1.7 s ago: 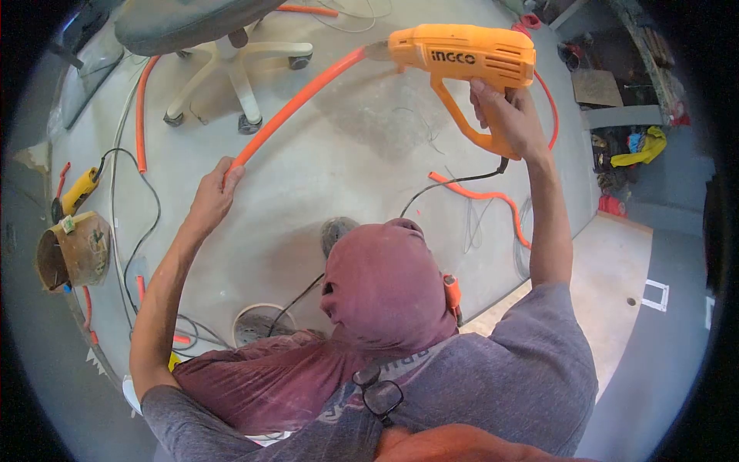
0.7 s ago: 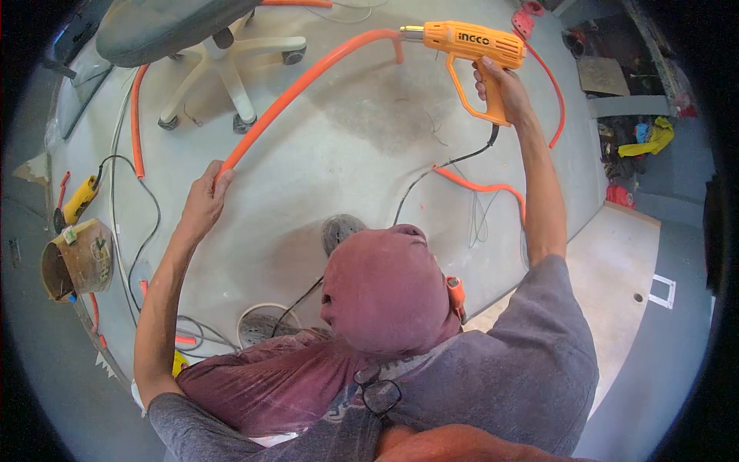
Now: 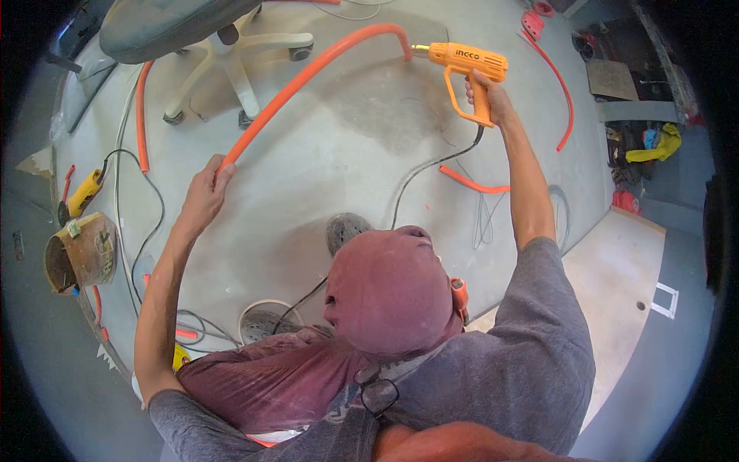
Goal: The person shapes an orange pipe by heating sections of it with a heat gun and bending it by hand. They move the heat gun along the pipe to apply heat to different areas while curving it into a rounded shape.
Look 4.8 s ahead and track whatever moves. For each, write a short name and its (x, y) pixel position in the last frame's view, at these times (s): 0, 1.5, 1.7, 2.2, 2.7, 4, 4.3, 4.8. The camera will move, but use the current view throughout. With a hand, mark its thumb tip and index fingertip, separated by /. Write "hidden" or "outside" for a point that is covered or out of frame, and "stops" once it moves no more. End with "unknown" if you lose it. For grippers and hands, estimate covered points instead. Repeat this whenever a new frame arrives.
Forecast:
yellow-orange heat gun: (469, 62) (501, 86) (491, 91) (432, 137) (480, 119) (495, 84) (485, 77) (473, 71)
long orange pipe: (275, 105) (280, 129) (280, 130) (279, 131) (274, 139) (278, 138) (278, 137) (273, 158)
left hand: (232, 162)/(228, 164) (233, 172)/(228, 166) (233, 172)/(227, 167) (232, 173)/(226, 170) (230, 179)/(223, 172) (222, 175)/(216, 167) (220, 173)/(215, 164) (215, 172)/(208, 163)
right hand: (475, 66)/(466, 74) (513, 109)/(510, 110) (501, 122)/(501, 116) (451, 176)/(444, 152) (494, 155)/(495, 143) (504, 98)/(497, 101) (495, 88)/(490, 92) (477, 79)/(478, 88)

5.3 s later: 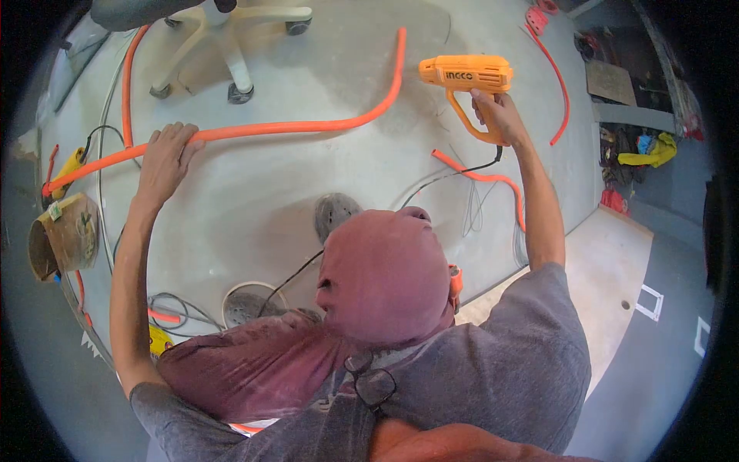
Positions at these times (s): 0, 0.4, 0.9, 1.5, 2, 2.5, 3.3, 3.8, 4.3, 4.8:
yellow-orange heat gun: (468, 76) (461, 85) (437, 100) (406, 125) (374, 140) (363, 143) (409, 124) (425, 106) (432, 82) (443, 73)
left hand: (201, 138)/(193, 127) (201, 138)/(193, 128) (207, 138)/(200, 126) (208, 143)/(207, 131) (211, 145)/(205, 138) (214, 152)/(204, 148) (215, 152)/(206, 149) (213, 151)/(204, 147) (207, 147)/(201, 142) (202, 139)/(197, 131)
right hand: (473, 88)/(476, 97) (468, 99)/(469, 108) (441, 118)/(444, 125) (411, 145)/(412, 138) (379, 163)/(378, 151) (370, 170)/(368, 153) (412, 144)/(413, 137) (426, 123)/(429, 121) (434, 99)/(440, 100) (438, 89)/(443, 87)

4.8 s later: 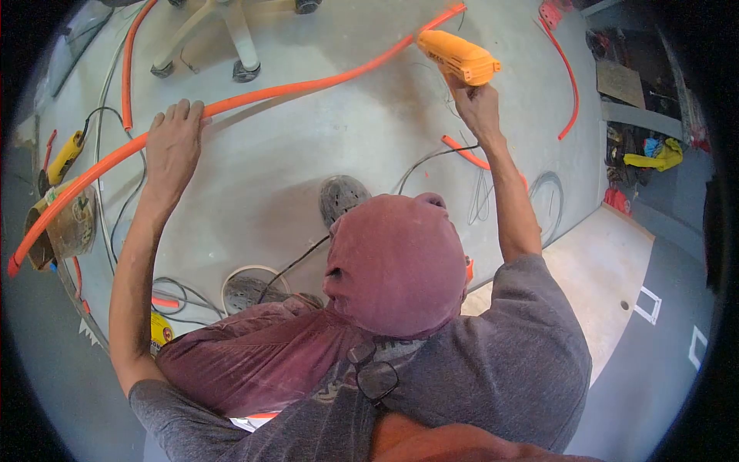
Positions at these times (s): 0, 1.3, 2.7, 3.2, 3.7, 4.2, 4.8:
yellow-orange heat gun: (460, 58) (403, 87) (347, 110) (391, 94) (412, 85) (445, 62) (442, 52)
long orange pipe: (259, 95) (257, 102) (257, 112) (259, 114) (266, 112) (268, 112) (262, 91)
left hand: (203, 117)/(198, 108) (208, 126)/(201, 117) (215, 136)/(207, 138) (218, 140)/(209, 143) (222, 141)/(212, 146) (225, 144)/(214, 144) (224, 142)/(214, 138)
right hand: (454, 73)/(459, 72) (407, 106)/(407, 99) (353, 140)/(352, 122) (390, 118)/(391, 111) (411, 105)/(412, 99) (438, 82)/(444, 85) (433, 68)/(437, 72)

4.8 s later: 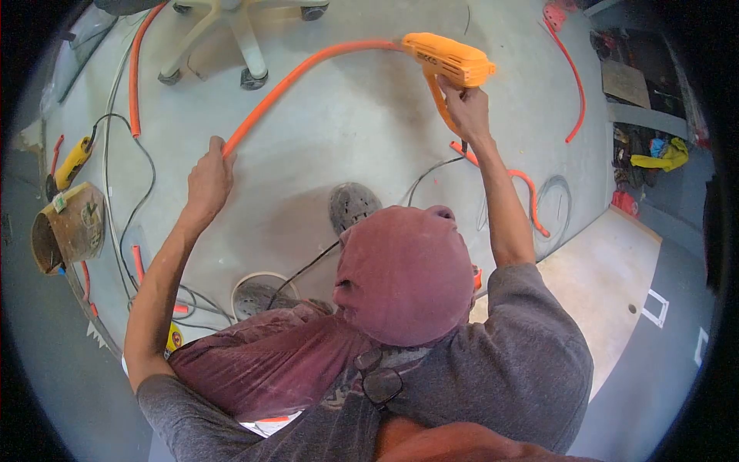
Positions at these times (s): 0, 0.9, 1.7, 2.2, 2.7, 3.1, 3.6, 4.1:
yellow-orange heat gun: (449, 59) (374, 62) (353, 103) (428, 68) (457, 59) (411, 21) outside (413, 16)
left hand: (233, 150)/(223, 147) (230, 146)/(224, 144) (235, 148)/(230, 147) (229, 141)/(226, 141) (226, 140)/(221, 136) (221, 135)/(215, 129) (213, 136)/(208, 126) (213, 138)/(207, 129)
right hand: (440, 75)/(444, 79) (379, 87)/(380, 77) (370, 141)/(360, 121) (427, 96)/(430, 84) (452, 85)/(453, 85) (430, 61)/(440, 55) (480, 21)/(492, 26) (433, 45)/(445, 42)

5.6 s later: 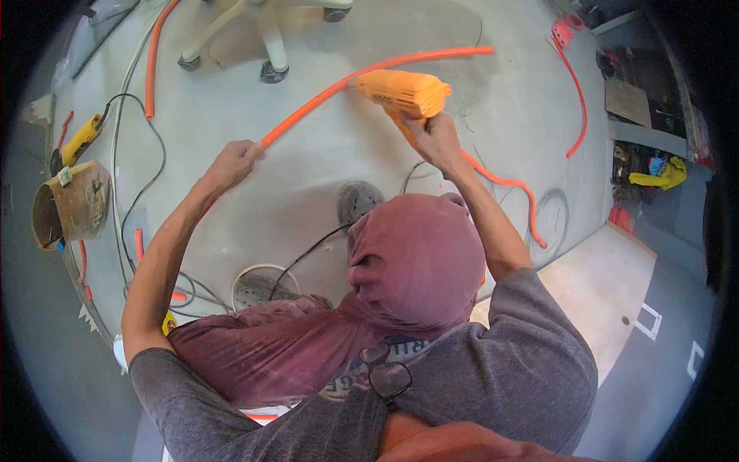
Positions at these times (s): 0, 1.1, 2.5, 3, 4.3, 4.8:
yellow-orange heat gun: (404, 92) (412, 92) (439, 124) (453, 114) (427, 116) (438, 92)
long orange pipe: (304, 111) (306, 110) (320, 123) (319, 123) (309, 117) (308, 126)
right hand: (403, 116)/(407, 113) (414, 113)/(413, 106) (439, 145)/(439, 141) (450, 133)/(450, 131) (429, 137)/(429, 126) (438, 111)/(440, 115)

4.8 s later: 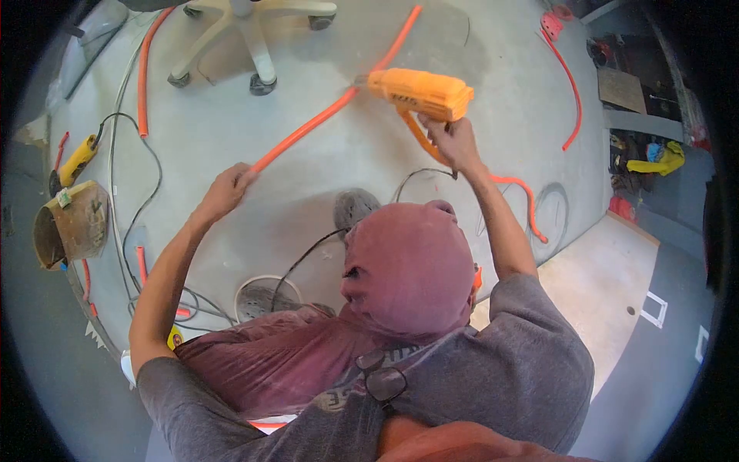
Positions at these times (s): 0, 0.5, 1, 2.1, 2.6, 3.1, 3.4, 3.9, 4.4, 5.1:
yellow-orange heat gun: (421, 94) (434, 84) (443, 79) (446, 77) (459, 71) (483, 69) (470, 69) (473, 67) (458, 59) (447, 43)
long orange pipe: (296, 136) (286, 140) (280, 135) (274, 122) (273, 117) (271, 122) (271, 124) (275, 125) (275, 127) (269, 130)
left hand: (255, 168)/(252, 176) (241, 173)/(230, 177) (236, 173)/(225, 170) (241, 168)/(229, 167) (235, 162)/(230, 160) (233, 165)/(227, 160) (234, 167)/(227, 161) (232, 163)/(224, 167) (230, 165)/(224, 167) (225, 167)/(218, 164)
right hand: (422, 113)/(425, 117) (435, 102)/(435, 104) (442, 97)/(443, 100) (443, 94)/(444, 103) (458, 86)/(459, 97) (479, 82)/(479, 94) (473, 85)/(474, 95) (474, 86)/(477, 95) (465, 79)/(468, 85) (451, 61)/(462, 68)

